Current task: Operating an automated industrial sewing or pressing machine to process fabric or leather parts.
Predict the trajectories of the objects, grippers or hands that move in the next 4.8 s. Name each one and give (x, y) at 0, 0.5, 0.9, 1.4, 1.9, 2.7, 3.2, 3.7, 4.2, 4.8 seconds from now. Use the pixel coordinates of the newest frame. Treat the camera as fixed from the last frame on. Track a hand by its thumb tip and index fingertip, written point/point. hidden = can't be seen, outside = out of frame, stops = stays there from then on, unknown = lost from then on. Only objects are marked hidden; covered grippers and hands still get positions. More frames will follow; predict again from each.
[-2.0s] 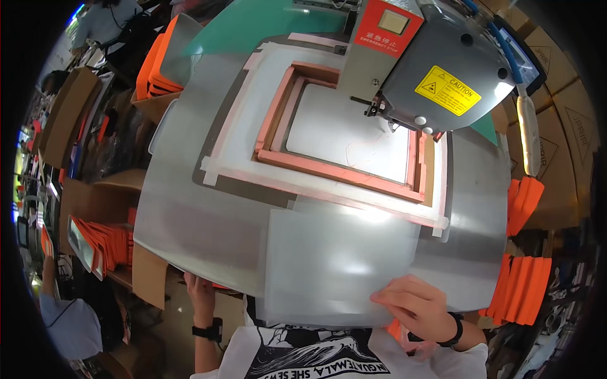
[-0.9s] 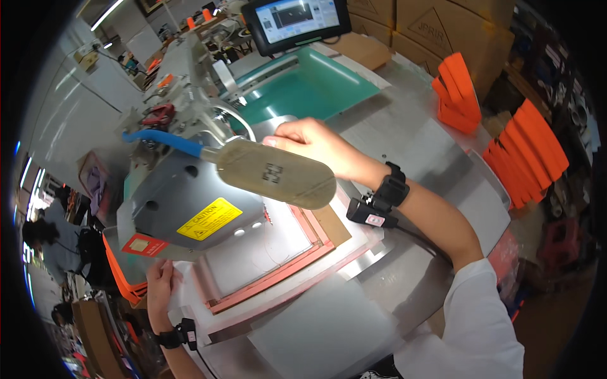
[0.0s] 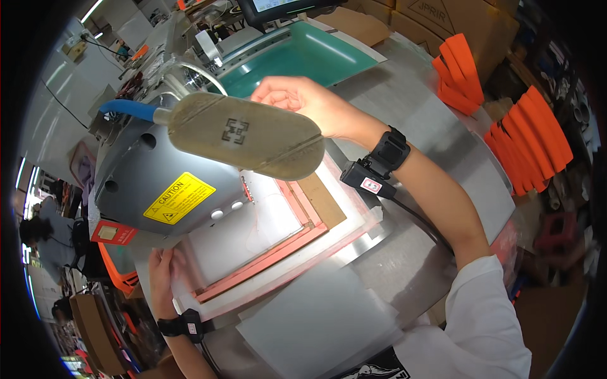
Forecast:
translucent plastic sheet: (232, 226) (222, 235) (223, 237) (231, 234) (188, 265) (239, 236) (243, 238) (244, 238) (234, 241) (232, 242)
left hand: (170, 244)/(175, 248) (184, 275)/(186, 263) (185, 267)/(190, 258) (179, 262)/(185, 255) (140, 278)/(145, 274) (192, 258)/(200, 253) (195, 260)/(202, 258) (193, 262)/(202, 262) (194, 259)/(204, 258) (196, 260)/(205, 258)
right hand: (260, 128)/(254, 114) (259, 209)/(249, 179) (310, 121)/(299, 115) (319, 123)/(314, 113) (318, 125)/(312, 113) (311, 125)/(301, 112) (337, 123)/(332, 109) (326, 165)/(311, 144) (336, 225)/(291, 228) (319, 229)/(280, 233)

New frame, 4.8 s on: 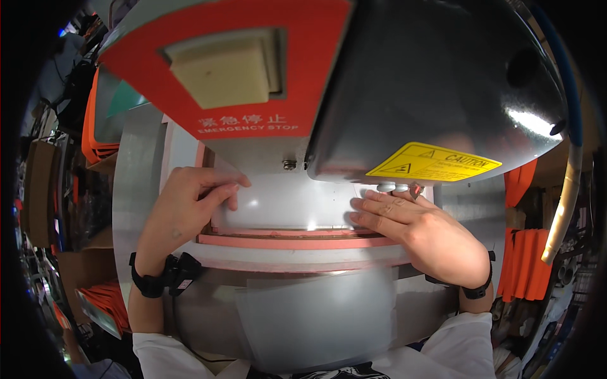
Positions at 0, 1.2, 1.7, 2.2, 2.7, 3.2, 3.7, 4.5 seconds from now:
translucent plastic sheet: (302, 194) (304, 183) (307, 182) (301, 186) (286, 189) (270, 192) (279, 155) (298, 166)
orange fabric lid with silver lining: hidden hidden hidden hidden hidden hidden (531, 263) (496, 265)
left hand: (231, 187)/(240, 187) (234, 205)/(229, 159) (271, 197)/(251, 151) (319, 200)/(299, 175) (314, 209)/(334, 174) (293, 184)/(308, 160) (330, 262)/(350, 219) (357, 369)/(365, 288)
right hand: (402, 238)/(366, 220) (402, 249)/(374, 225) (418, 237)/(384, 231) (441, 151)/(421, 135) (391, 127)/(372, 128) (367, 132)/(361, 136) (465, 235)/(457, 218) (486, 285)/(487, 283)

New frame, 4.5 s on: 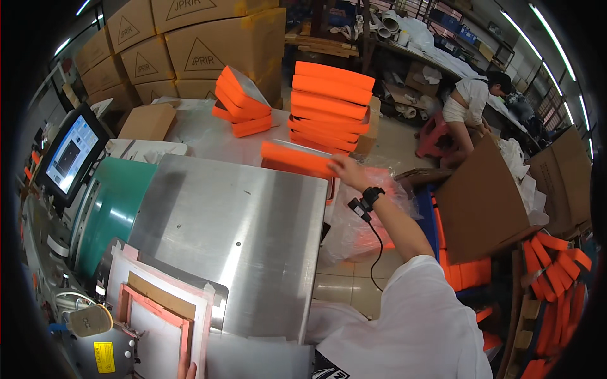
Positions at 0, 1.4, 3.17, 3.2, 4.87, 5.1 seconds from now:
translucent plastic sheet: (156, 346) (173, 327) hidden hidden hidden hidden
orange fabric lid with silver lining: (299, 161) outside (154, 359) (155, 359) (162, 355) (154, 364)
right hand: (329, 165)/(330, 161) (153, 313)/(140, 308) (137, 291)/(128, 286) (142, 294)/(130, 287) (162, 315)/(139, 293) (166, 316)/(140, 295)

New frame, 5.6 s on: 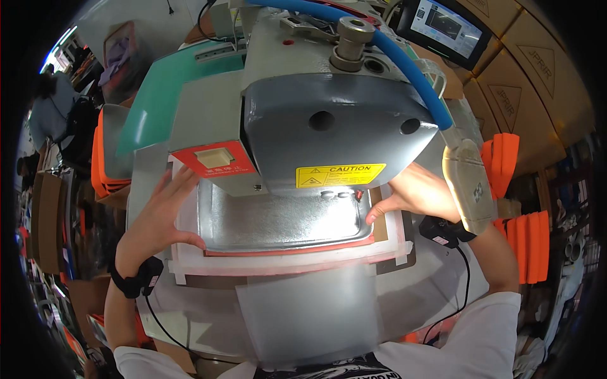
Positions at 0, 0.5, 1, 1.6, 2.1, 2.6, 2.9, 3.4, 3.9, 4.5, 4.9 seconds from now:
orange fabric lid with silver lining: (285, 208) (278, 209) (257, 235) (258, 239) (260, 237) (270, 236) (277, 236) (283, 230) (293, 228) (310, 225) (315, 208)
left hand: (203, 253)/(199, 169) (202, 260)/(196, 173) (191, 288)/(179, 207) (188, 294)/(180, 211) (184, 288)/(173, 214) (195, 286)/(183, 222) (206, 287)/(195, 220) (213, 280)/(203, 223) (227, 280)/(215, 220) (244, 273)/(234, 215) (243, 256)/(229, 197)
right hand: (377, 218)/(373, 160) (371, 226)/(364, 162) (353, 257)/(348, 184) (353, 263)/(345, 186) (348, 257)/(343, 183) (366, 257)/(359, 182) (377, 257)/(370, 181) (383, 255)/(374, 180) (398, 252)/(387, 183) (410, 249)/(399, 175) (410, 227)/(399, 158)

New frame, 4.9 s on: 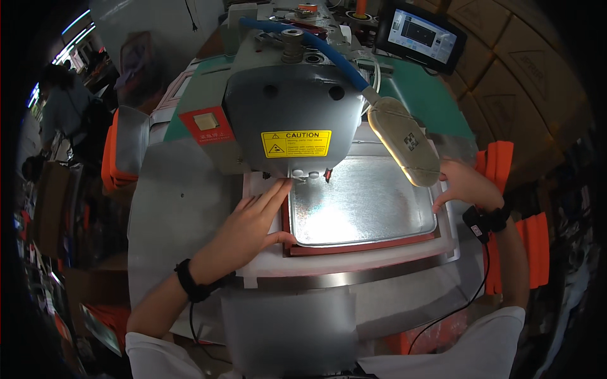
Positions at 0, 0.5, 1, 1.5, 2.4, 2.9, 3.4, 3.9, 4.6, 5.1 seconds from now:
orange fabric lid with silver lining: (362, 197) (363, 181) (356, 182) (385, 167) (317, 212) (264, 207) (245, 195) (250, 189) (271, 220) (275, 222)
left hand: (295, 243)/(287, 184) (294, 221)/(281, 183) (270, 218)/(275, 207) (254, 213)/(256, 201) (222, 210)/(230, 180) (208, 213)/(211, 158) (183, 214)/(187, 158) (183, 205)/(185, 158) (193, 196)/(191, 173) (197, 222)/(194, 182)
right hand: (436, 215)/(422, 160) (434, 194)/(417, 148) (430, 194)/(417, 144) (423, 195)/(410, 141) (392, 183)/(384, 140) (370, 159)/(370, 157) (355, 152)/(353, 151) (364, 164)/(374, 140) unknown

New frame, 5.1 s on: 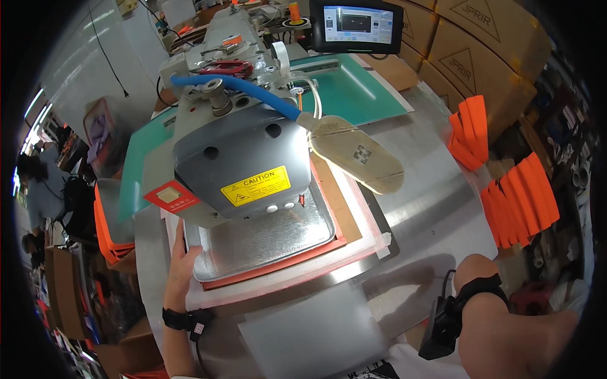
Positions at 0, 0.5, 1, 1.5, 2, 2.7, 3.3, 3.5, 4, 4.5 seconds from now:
orange fabric lid with silver lining: (261, 232) (266, 239) (267, 246) (205, 241) (262, 228) (251, 231) (236, 234) (230, 236) (206, 221) (203, 338)
left hand: (197, 251)/(185, 221) (203, 258)/(189, 223) (200, 262)/(186, 231) (207, 263)/(200, 237) (202, 256)/(189, 219) (180, 245)/(169, 226) (145, 236)/(157, 225) (132, 243)/(147, 226) (107, 222)/(122, 203) (183, 378)/(172, 360)

